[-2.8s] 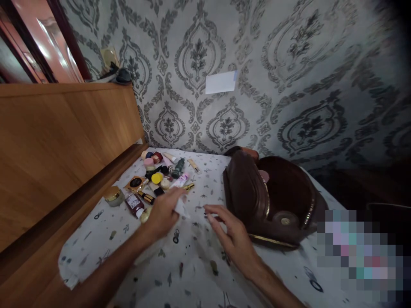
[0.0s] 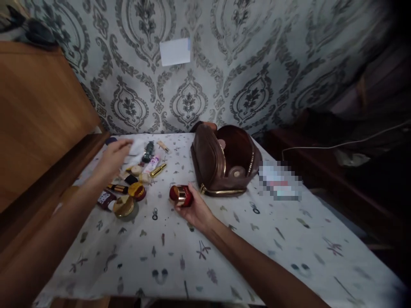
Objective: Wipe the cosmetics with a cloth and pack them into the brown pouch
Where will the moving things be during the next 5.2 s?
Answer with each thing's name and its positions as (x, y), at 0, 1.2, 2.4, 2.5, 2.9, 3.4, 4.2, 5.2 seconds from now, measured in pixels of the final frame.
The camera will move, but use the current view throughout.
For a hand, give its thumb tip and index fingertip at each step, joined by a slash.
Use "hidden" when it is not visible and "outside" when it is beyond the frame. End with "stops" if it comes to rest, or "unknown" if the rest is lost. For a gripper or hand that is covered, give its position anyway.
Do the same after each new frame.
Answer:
white wiping cloth: hidden (166, 200) (172, 197) (172, 197) (177, 200) (182, 197) (174, 202) (170, 195)
red jar with gold lid: (181, 196) (175, 201) (182, 197) (183, 197) (185, 206) (193, 197) (191, 198) (185, 198)
right hand: (185, 180)/(178, 187) (181, 203)/(178, 188) (186, 195)/(182, 186) (186, 196)/(183, 185) (188, 190)/(184, 199) (196, 182)/(186, 196) (194, 181)/(182, 194) (189, 188)/(182, 190)

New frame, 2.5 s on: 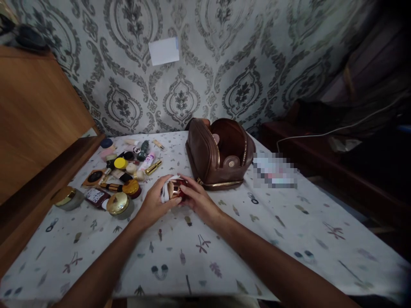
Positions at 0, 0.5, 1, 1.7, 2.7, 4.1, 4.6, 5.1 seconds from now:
white wiping cloth: (166, 190) (171, 192) (175, 189) (167, 193) (163, 187) (167, 190) (175, 196) (164, 189)
red jar with gold lid: (177, 189) (179, 197) (188, 190) (185, 190) (179, 189) (183, 188) stops
left hand: (179, 196)/(173, 176) (178, 198)/(180, 184) (176, 198)/(188, 188) (169, 191)/(174, 189) (166, 186)/(165, 174) (171, 190)/(173, 185) (178, 197)/(182, 193) (169, 188)/(171, 183)
right hand: (179, 186)/(176, 177) (181, 180)/(179, 192) (191, 175)/(181, 188) (188, 173)/(177, 187) (182, 178)/(175, 182) (186, 175)/(175, 185) (190, 173)/(183, 180) (185, 178)/(184, 180)

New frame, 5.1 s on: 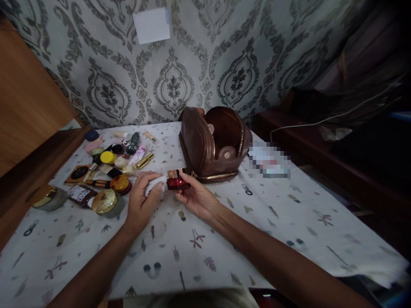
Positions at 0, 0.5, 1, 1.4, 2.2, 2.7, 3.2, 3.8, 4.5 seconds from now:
white wiping cloth: (155, 185) (159, 187) (158, 186) (164, 190) (163, 188) (155, 186) (152, 184) (156, 186) (149, 181)
red jar with gold lid: (177, 180) (179, 178) (177, 179) (181, 177) (184, 177) (180, 181) (175, 189) (166, 202) (167, 189)
left hand: (160, 183)/(162, 178) (165, 186)/(167, 182) (164, 184)/(165, 181) (169, 190)/(172, 186) (167, 189)/(170, 184) (161, 184)/(163, 181) (158, 180)/(160, 179) (162, 183)/(166, 182) (156, 177)/(158, 175)
right hand: (178, 172)/(177, 174) (182, 166)/(176, 174) (182, 167)/(172, 174) (187, 164)/(179, 170) (185, 171)/(180, 171) (180, 171)/(173, 172) (179, 171)/(173, 177) (167, 188)/(165, 191) (173, 174)/(162, 184)

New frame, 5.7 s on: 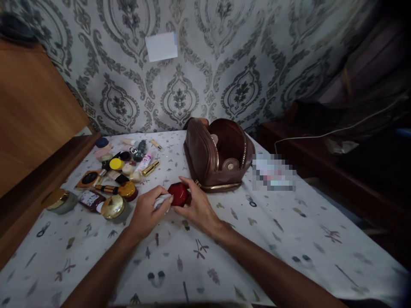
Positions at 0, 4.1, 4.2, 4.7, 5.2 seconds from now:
white wiping cloth: (163, 201) (146, 206) stops
red jar with gold lid: (179, 194) (224, 135) (224, 135) hidden hidden
left hand: (171, 196)/(170, 200) (224, 129)/(221, 128) (225, 120)/(220, 122) (120, 156)/(120, 158) (116, 221)/(117, 195)
right hand: (172, 207)/(177, 177) (242, 111)/(236, 109) (244, 111)/(238, 112) (205, 171)/(193, 173) (142, 223)/(137, 204)

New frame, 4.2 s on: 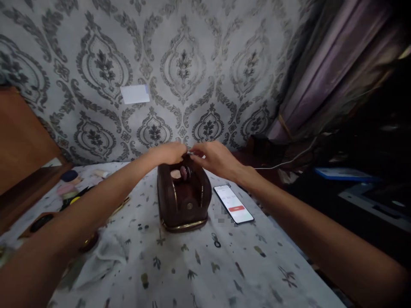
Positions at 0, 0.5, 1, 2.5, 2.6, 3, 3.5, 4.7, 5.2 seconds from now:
white wiping cloth: (103, 258) (103, 258) (103, 258) (103, 258) (103, 258) (102, 256) (93, 270) (16, 299) (89, 237)
square gold compact with black center: (40, 224) (40, 224) (40, 224) (31, 209) (35, 209) (108, 216) (126, 214) stops
frosted jar with gold lid: (88, 241) (88, 241) (88, 241) (88, 241) (88, 241) (88, 241) hidden (76, 256) (101, 255)
left hand: (183, 159)/(182, 160) (68, 204)/(72, 202) (54, 284)/(65, 245) (36, 212)/(30, 200) (37, 214)/(37, 197) (99, 231)/(105, 213) (122, 220)/(126, 206) outside (62, 261)/(65, 261)
right hand: (194, 156)/(191, 155) (148, 223)/(140, 222) (88, 282)/(89, 254) (98, 247)/(98, 234) (99, 245)/(99, 234) (91, 268)/(88, 257) (87, 281)/(80, 281) (52, 283)/(57, 253) (62, 286)/(74, 255)

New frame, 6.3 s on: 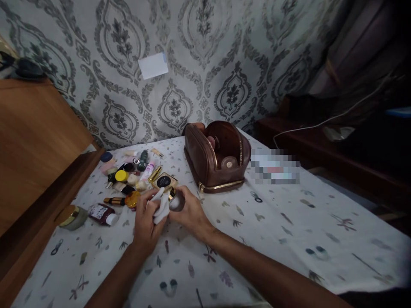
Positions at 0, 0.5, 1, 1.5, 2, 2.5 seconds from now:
white wiping cloth: (161, 206) (152, 196) (147, 193) (160, 197) stops
frosted jar with gold lid: (175, 199) (165, 213) (166, 201) (174, 196) (175, 199) (178, 197)
left hand: (164, 208)/(164, 204) (155, 195)/(158, 195) (148, 195)/(153, 185) (163, 205)/(163, 191) (161, 200)/(164, 185) (163, 204)/(164, 186)
right hand: (164, 211)/(171, 190) (163, 223)/(156, 201) (158, 218)/(165, 192) (169, 197)/(169, 188) (177, 186)/(170, 187) (182, 181)/(172, 183)

